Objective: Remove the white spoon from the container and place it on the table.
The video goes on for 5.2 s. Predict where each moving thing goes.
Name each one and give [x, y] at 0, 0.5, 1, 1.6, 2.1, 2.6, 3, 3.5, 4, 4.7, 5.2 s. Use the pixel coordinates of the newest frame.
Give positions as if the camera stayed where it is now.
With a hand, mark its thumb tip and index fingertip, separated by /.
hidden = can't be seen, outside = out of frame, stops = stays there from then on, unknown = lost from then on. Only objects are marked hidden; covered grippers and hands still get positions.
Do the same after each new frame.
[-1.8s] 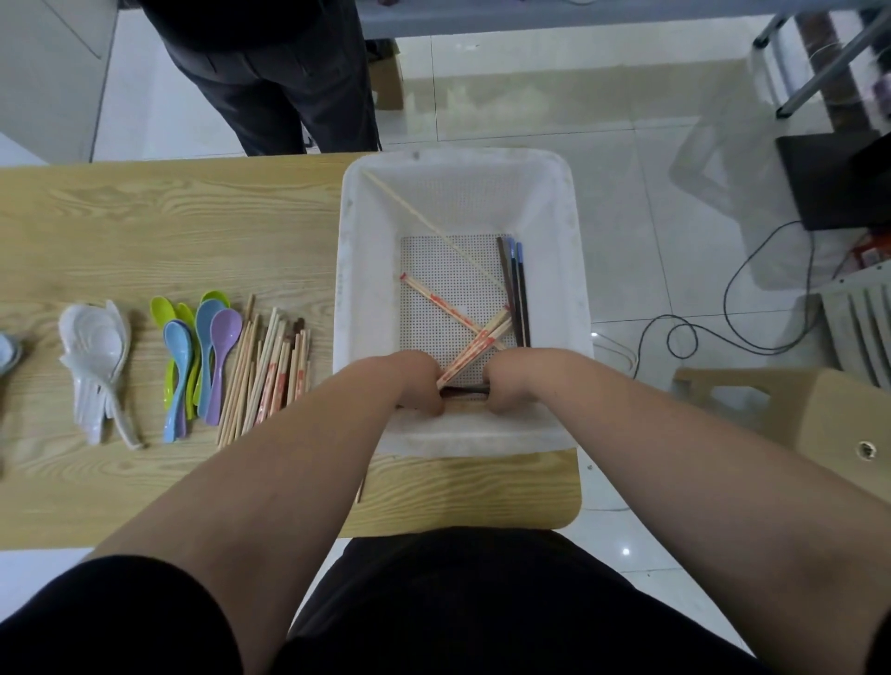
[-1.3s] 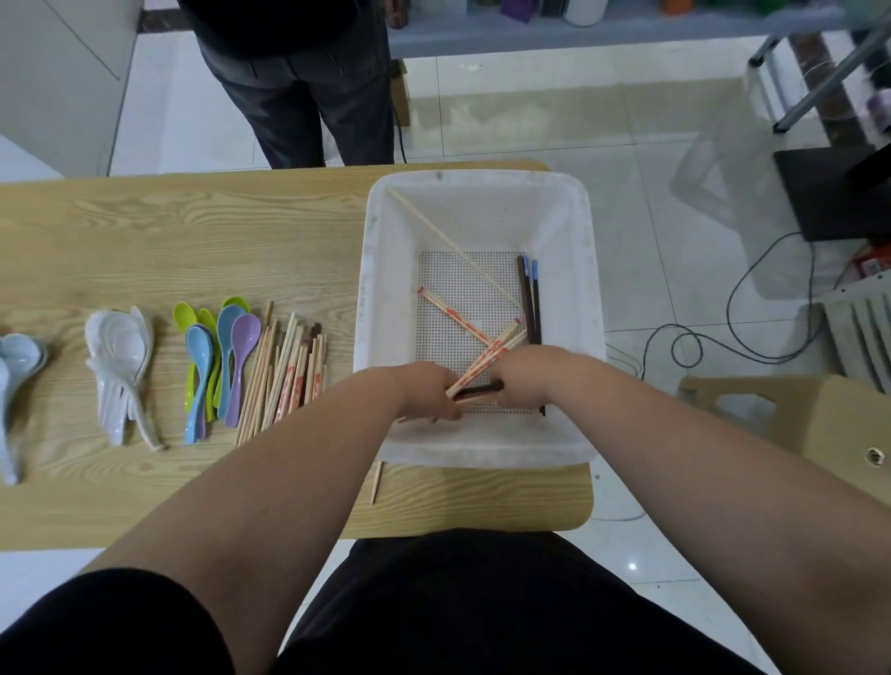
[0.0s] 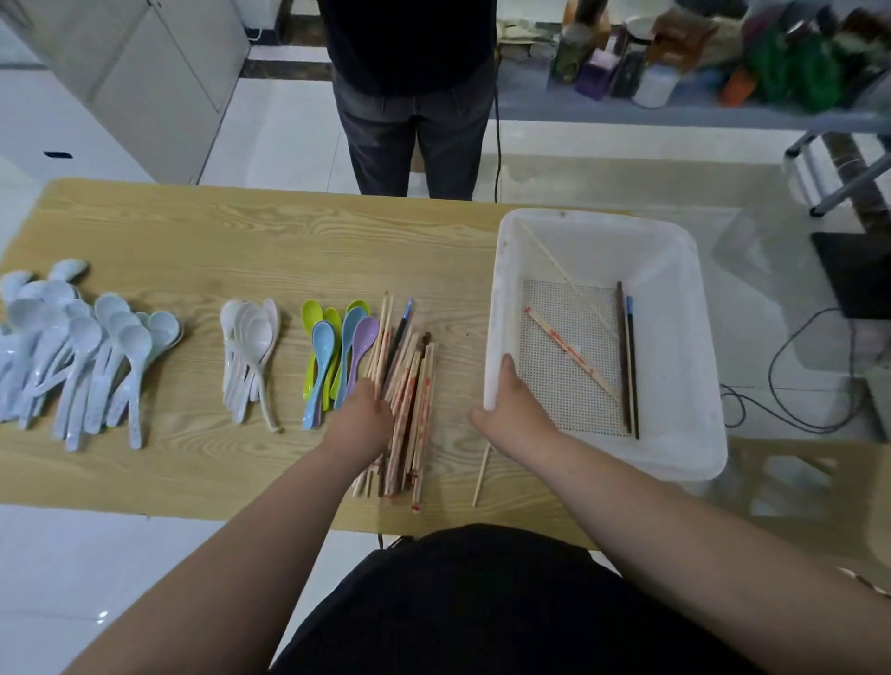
white plastic basket: [596, 344] [563, 331] [569, 327] [569, 323] [569, 323] [569, 323] [569, 323] [569, 323] [568, 329] [592, 299] [609, 295]
bunch of mixed chopsticks: [381, 369] [382, 383] [416, 383] stops
plain bamboo chopstick: [568, 281] [568, 281] [568, 281] [568, 281] [547, 301] [531, 324] [518, 360] [542, 368] [430, 297] hidden hidden
red-patterned wooden chopsticks: [571, 353] [571, 353] [571, 353] [546, 345] [568, 323] [561, 330] [559, 329] [545, 350] [420, 296] [439, 386] hidden
dark brown chopstick: [624, 356] [624, 356] [624, 356] [587, 331] [572, 330] [560, 330] [556, 338] [546, 340] [417, 316] hidden hidden
black chopsticks with blue tips: [632, 367] [632, 367] [632, 367] [632, 367] [586, 341] [574, 354] [568, 349] [558, 363] [432, 337] [476, 417] [476, 417]
left hand: [376, 404]/[371, 407] [399, 420]/[388, 381] [470, 374]/[473, 339] [533, 337]/[550, 298] [535, 290]/[537, 288] [538, 319]/[539, 324] [528, 351]/[530, 352] [550, 355]/[556, 346] [444, 314]/[448, 308] [404, 419]/[391, 379] [428, 439]/[422, 394]
right hand: [468, 408]/[503, 352] [427, 379]/[479, 332] [564, 384]/[582, 356] [592, 373]/[582, 355] [590, 362]/[609, 328] [577, 374]/[577, 366] [584, 374]/[577, 368] [557, 357]/[544, 358] [468, 417]/[483, 368] [507, 409]/[522, 384] [540, 412]/[550, 396]

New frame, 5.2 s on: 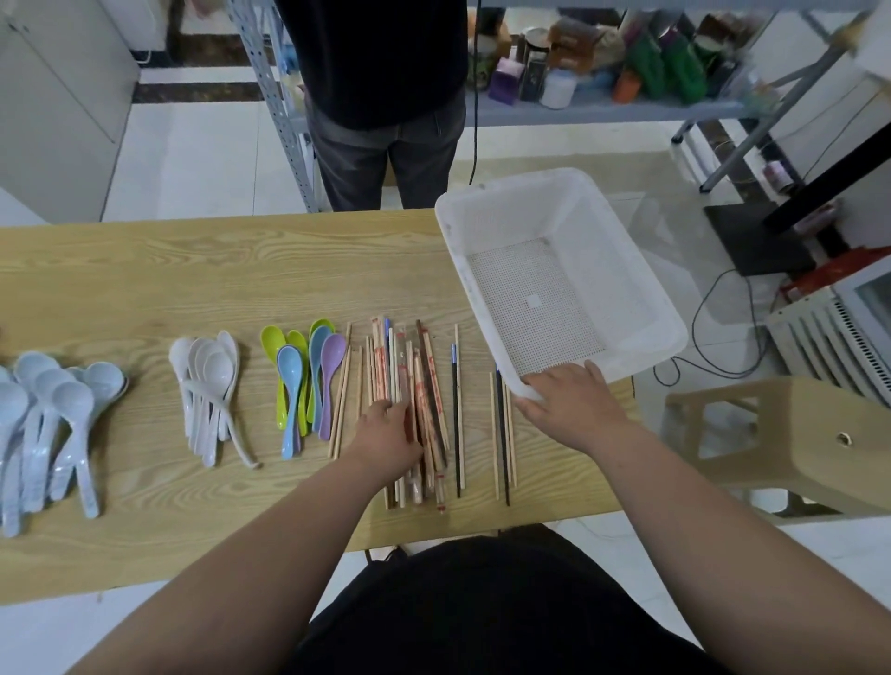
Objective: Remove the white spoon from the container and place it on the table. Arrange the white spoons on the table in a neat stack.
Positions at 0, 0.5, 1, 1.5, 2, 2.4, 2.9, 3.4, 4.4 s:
bunch of white spoons: hidden [83, 436] [83, 436] [83, 436] [83, 436] [83, 436] [83, 436] [81, 423] outside
left hand: [416, 442]/[401, 401] [415, 488]/[397, 431] outside/[291, 640] outside outside outside outside outside outside
right hand: [520, 396]/[524, 380] [505, 444]/[481, 392] [382, 641]/[352, 607] outside outside outside [21, 470]/[59, 451] [68, 451]/[73, 447] outside

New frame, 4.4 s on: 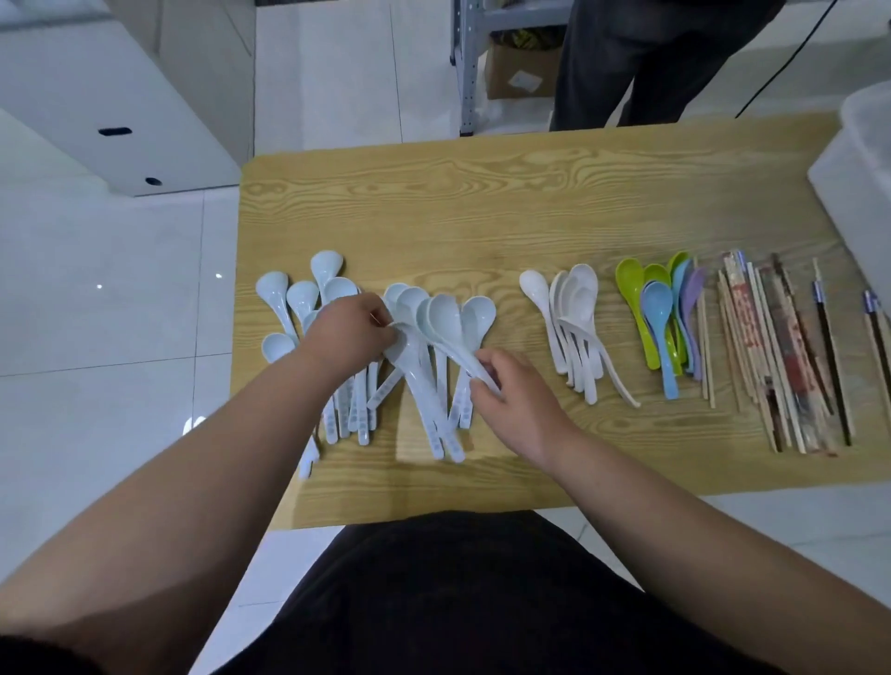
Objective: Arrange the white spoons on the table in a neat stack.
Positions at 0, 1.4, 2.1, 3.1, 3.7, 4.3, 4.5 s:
bunch of white spoons: [457, 345] [300, 436] [380, 292] [395, 212] stops
left hand: [388, 329]/[385, 329] [242, 442]/[265, 417] [331, 296]/[341, 272] [371, 218]/[362, 183] [319, 260]/[316, 247] [308, 417]/[313, 409] [326, 404]/[335, 393]
right hand: [477, 378]/[467, 377] [324, 467]/[365, 461] [405, 305]/[409, 285] [405, 224]/[411, 188] [416, 250]/[421, 232] [423, 370]/[434, 356] [424, 362]/[431, 362]

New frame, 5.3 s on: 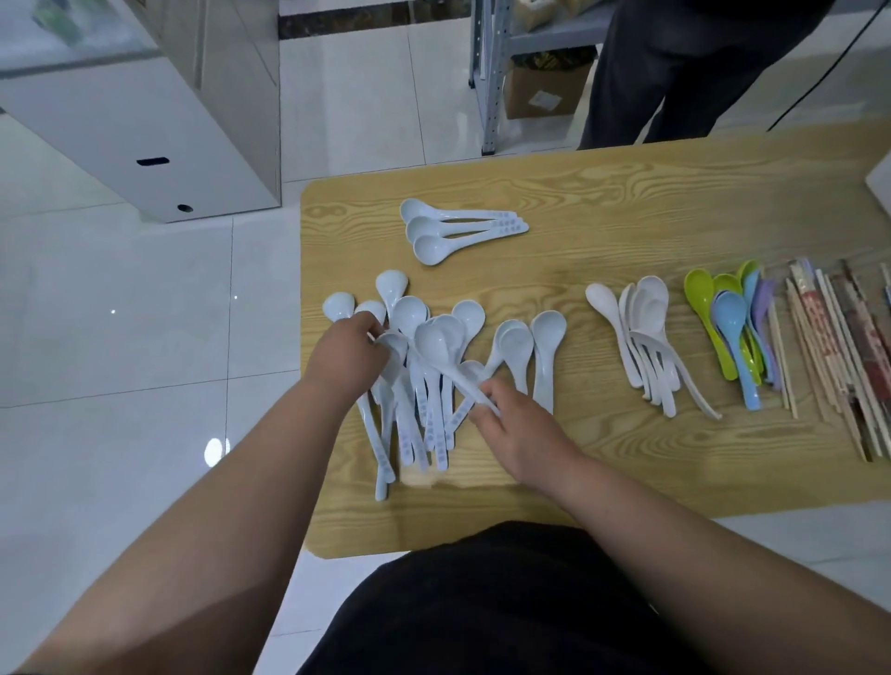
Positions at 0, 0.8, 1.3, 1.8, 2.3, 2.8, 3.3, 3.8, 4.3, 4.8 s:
bunch of white spoons: [454, 365] [414, 420] [402, 421] [364, 459] [399, 461] [429, 386] [464, 257] [466, 174] [443, 208] [455, 225]
left hand: [373, 345]/[377, 340] [336, 386]/[331, 373] [330, 397]/[327, 400] [325, 428]/[342, 431] [366, 396]/[368, 385] [391, 385]/[409, 367] [436, 252]/[447, 227] [431, 244]/[420, 219] [425, 249]/[411, 221] [430, 254]/[423, 213]
right hand: [476, 403]/[476, 408] [432, 446]/[422, 440] [426, 443]/[416, 419] [387, 488]/[374, 465] [416, 507]/[411, 507] [463, 408]/[476, 411] [486, 271]/[473, 263] [479, 186]/[478, 169] [468, 212]/[456, 194] [464, 252]/[467, 218]

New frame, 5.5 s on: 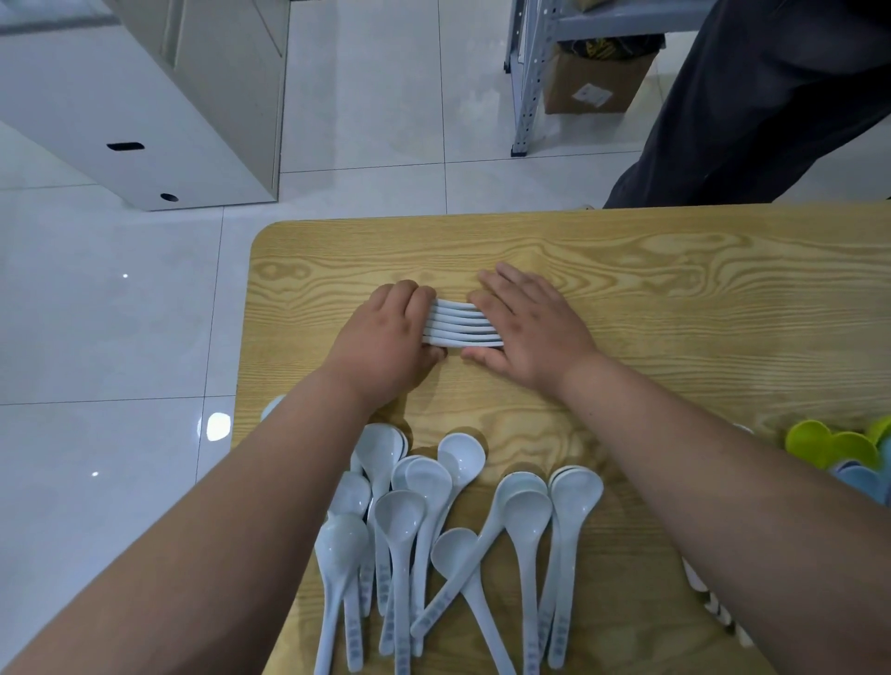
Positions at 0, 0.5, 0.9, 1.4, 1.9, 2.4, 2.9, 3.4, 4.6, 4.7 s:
bunch of white spoons: [461, 312] [457, 307] [458, 301] [455, 295] [447, 292] stops
bunch of white spoons: [568, 536] [568, 536] [568, 536] [568, 536] [568, 536] [578, 530] [569, 589] outside [411, 554] [425, 500]
left hand: [436, 357]/[419, 302] [443, 345]/[414, 295] [447, 347]/[423, 278] [435, 358]/[423, 316] [441, 541]/[447, 505] [514, 520]/[523, 470] [502, 570]/[515, 548] [386, 630]/[408, 634] [347, 579]/[379, 537] [365, 518]/[398, 474]
right hand: [464, 348]/[480, 300] [475, 346]/[475, 277] [469, 347]/[480, 279] [485, 358]/[493, 304] [567, 543]/[589, 498] [581, 594]/[596, 526] [604, 661]/[579, 601] outside [451, 587]/[457, 545] [466, 526]/[454, 470]

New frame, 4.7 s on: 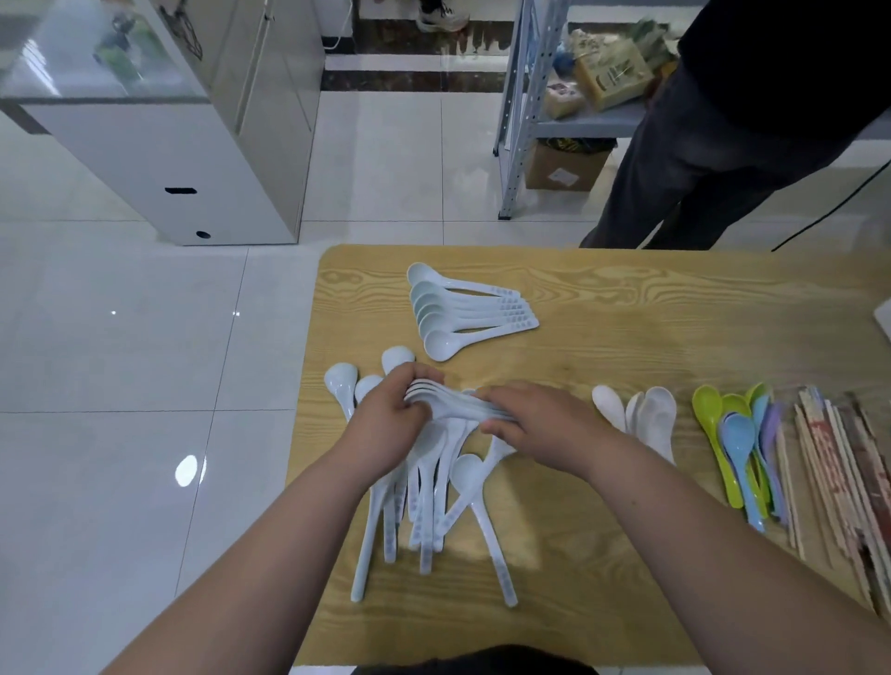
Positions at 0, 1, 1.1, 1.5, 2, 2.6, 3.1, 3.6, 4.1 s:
bunch of white spoons: [459, 295] [459, 295] [459, 295] [455, 304] [456, 305] [460, 308] [467, 310] stops
bunch of white spoons: [457, 404] [457, 249] [450, 253] [446, 284] [452, 286] [457, 291] [463, 294] [467, 298] [471, 294]
left hand: [421, 407]/[445, 377] [435, 358]/[436, 332] [430, 357]/[432, 339] [425, 330]/[419, 315] [438, 327]/[410, 270] [445, 328]/[429, 267] [449, 335]/[437, 273] [459, 347]/[437, 286] [467, 342]/[445, 282]
right hand: [482, 420]/[473, 394] [477, 261]/[474, 243] [469, 269]/[467, 248] [472, 295]/[463, 279] [464, 349]/[475, 285] [469, 340]/[481, 290] [469, 340]/[482, 293] [473, 339]/[481, 293] [476, 338]/[479, 282]

